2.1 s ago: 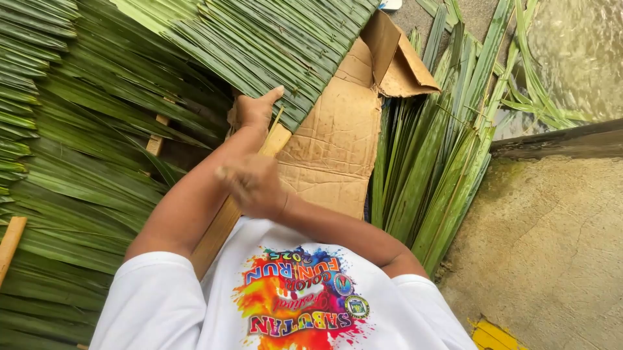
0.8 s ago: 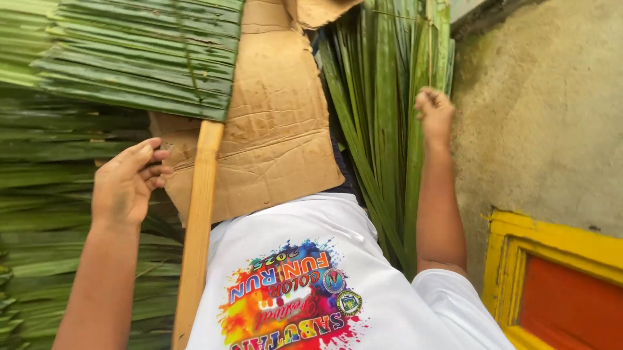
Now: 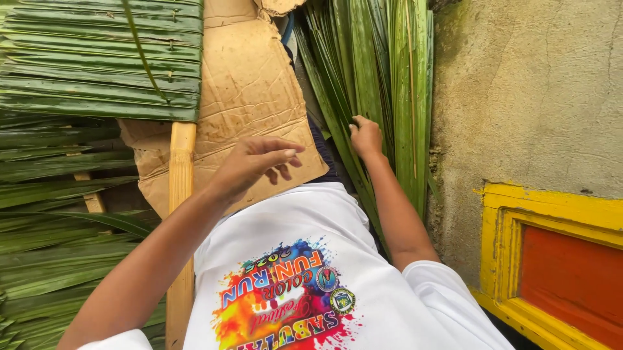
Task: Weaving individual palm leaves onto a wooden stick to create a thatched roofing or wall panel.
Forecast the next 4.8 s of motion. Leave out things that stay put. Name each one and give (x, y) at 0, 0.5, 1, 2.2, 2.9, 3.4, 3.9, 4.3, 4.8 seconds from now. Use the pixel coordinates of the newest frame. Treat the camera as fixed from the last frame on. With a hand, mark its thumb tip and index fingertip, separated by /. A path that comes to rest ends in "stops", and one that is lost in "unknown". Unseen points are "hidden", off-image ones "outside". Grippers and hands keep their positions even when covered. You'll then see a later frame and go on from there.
pair of long dark green palm leaves: hidden hidden hidden (360, 80) (351, 74) (349, 74) (348, 74) (338, 72) (132, 131)
left hand: (294, 155)/(301, 147) (311, 143)/(318, 138) (310, 136)/(317, 130) (350, 64)/(342, 71) (359, 76)/(352, 73) (348, 74)/(346, 66) (347, 79)/(344, 64) (350, 72)/(344, 56) (74, 153)/(64, 187)
right hand: (351, 126)/(352, 119) (355, 87)/(366, 80) (345, 81)/(368, 67) (383, 98)/(382, 104) (367, 98)/(367, 100) (358, 93)/(360, 97) (359, 94)/(361, 99) (350, 98)/(355, 99) (219, 148)/(219, 115)

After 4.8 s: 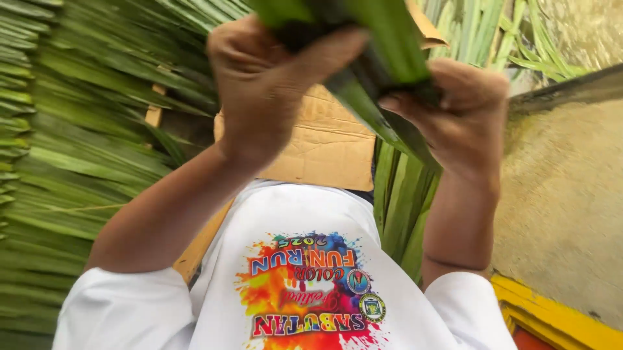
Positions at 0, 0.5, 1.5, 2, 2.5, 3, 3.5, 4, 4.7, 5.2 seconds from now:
palm thatch panel on wooden stick: (279, 17) (279, 17) (279, 17) (279, 17) (279, 17) (279, 17) (279, 17) (270, 36) stops
pair of long dark green palm leaves: (365, 53) (268, 103) (272, 103) (272, 106) (271, 105) (277, 105) (277, 103) (250, 85) (253, 59) (253, 60)
left hand: (361, 40)/(334, 58) (247, 88)/(228, 101) (264, 81)/(236, 96) (267, 88)/(240, 102) (268, 86)/(238, 101) (271, 82)/(243, 94) (266, 82)/(243, 98) (264, 83)/(242, 99) (268, 148)/(280, 144) (224, 72)/(210, 87)
right hand: (383, 103)/(397, 81) (287, 110)/(291, 107) (285, 109)/(298, 106) (284, 108)/(297, 106) (281, 108)/(294, 103) (305, 114)/(309, 111) (299, 109)/(305, 110) (274, 93)/(279, 98) (283, 68)/(290, 70) (288, 66)/(289, 66)

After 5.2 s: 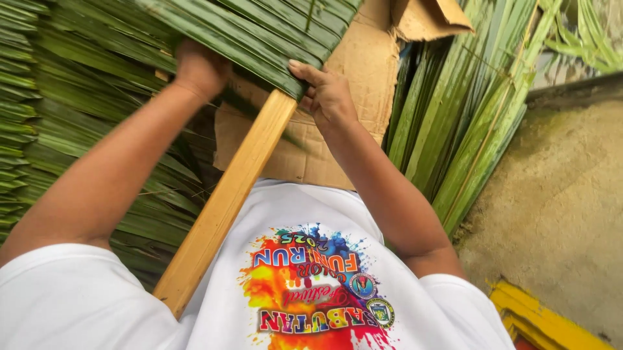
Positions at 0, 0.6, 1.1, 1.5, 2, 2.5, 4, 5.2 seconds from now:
pair of long dark green palm leaves: (255, 56) (241, 67) (241, 68) (242, 68) (242, 69) (239, 67) stops
left hand: (226, 67)/(212, 83) (264, 65)/(268, 73) (272, 75)/(242, 90) (275, 73)/(248, 91) (273, 69)/(240, 88) (274, 67)/(239, 86) (273, 71)/(249, 91) (278, 63)/(237, 86)
right hand: (291, 67)/(293, 65) (283, 82)/(291, 84) (282, 86)/(289, 85) (294, 73)/(295, 82) (308, 84)/(311, 82) (310, 102)/(313, 99) (307, 94)/(306, 86) (297, 114)/(298, 97)

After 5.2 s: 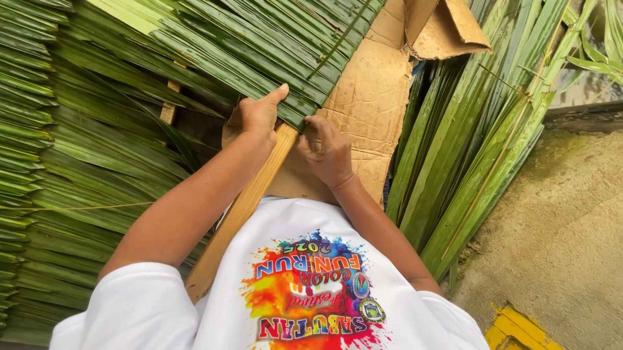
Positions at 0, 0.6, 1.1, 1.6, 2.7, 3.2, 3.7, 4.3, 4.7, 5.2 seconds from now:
thin green stitching strip: (341, 41) (341, 41) (341, 41) (341, 41) (341, 41) (341, 41) (341, 41) (341, 41) (330, 57) (319, 74)
left hand: (287, 86)/(245, 103) (295, 83)/(250, 102) (297, 84)/(259, 102) (295, 81)/(257, 100) (292, 85)/(261, 103) (297, 87)/(262, 101) (293, 82)/(267, 94) (292, 88)/(271, 95) stops
right hand: (304, 136)/(305, 120) (323, 121)/(324, 116) (319, 99)/(315, 106) (315, 125)/(316, 121) (310, 97)/(317, 100) (294, 88)/(304, 89) (298, 84)/(312, 88) (356, 83)/(369, 81) unknown

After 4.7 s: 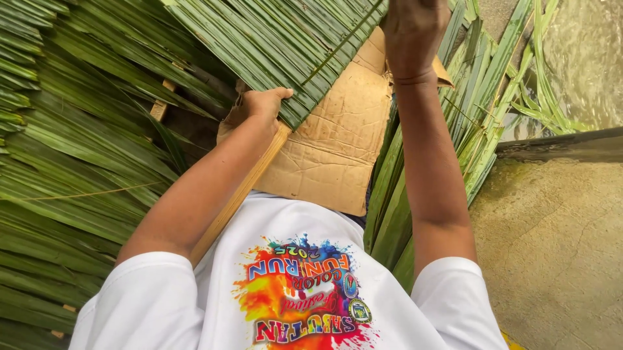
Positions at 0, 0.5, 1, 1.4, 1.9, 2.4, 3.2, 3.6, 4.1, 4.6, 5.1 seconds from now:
palm thatch panel on wooden stick: (287, 49) (289, 59) (288, 58) (289, 58) (286, 57) (290, 57) (295, 47) (300, 47) (290, 51) (291, 50) (296, 47)
pair of long dark green palm leaves: (249, 74) (252, 82) (252, 82) (253, 82) (249, 82) (252, 80) (247, 58) (256, 57) (247, 66) (248, 66) (252, 66)
thin green stitching strip: (332, 63) (321, 79) (316, 85) (306, 87) (311, 81) (304, 87) (311, 55) (304, 69) (303, 80) (305, 83) (311, 79)
left hand: (293, 92)/(273, 99) (290, 91)/(272, 98) (291, 92)/(269, 97) (292, 93)/(271, 96) (297, 89)/(271, 99) (296, 90)/(271, 97) (298, 71)/(261, 76) (306, 66)/(269, 74) (305, 72)/(262, 80) (307, 70)/(269, 79) (317, 64)/(275, 79)

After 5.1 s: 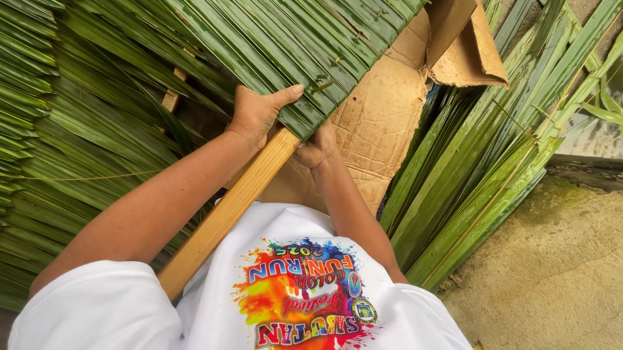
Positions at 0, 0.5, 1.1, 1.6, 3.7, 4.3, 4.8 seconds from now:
palm thatch panel on wooden stick: (302, 54) (294, 61) (293, 53) (294, 51) (308, 5) (282, 17) outside
thin green stitching strip: (321, 87) (315, 92) (301, 101) hidden (321, 79) stops
left hand: (323, 79)/(278, 89) (311, 92)/(266, 97) (298, 101)/(260, 102) (295, 104)/(276, 107) (213, 212)/(202, 222) unknown
right hand: (297, 95)/(287, 104) (290, 119)/(288, 128) (289, 113)/(288, 109) (275, 117)/(266, 137) outside outside outside

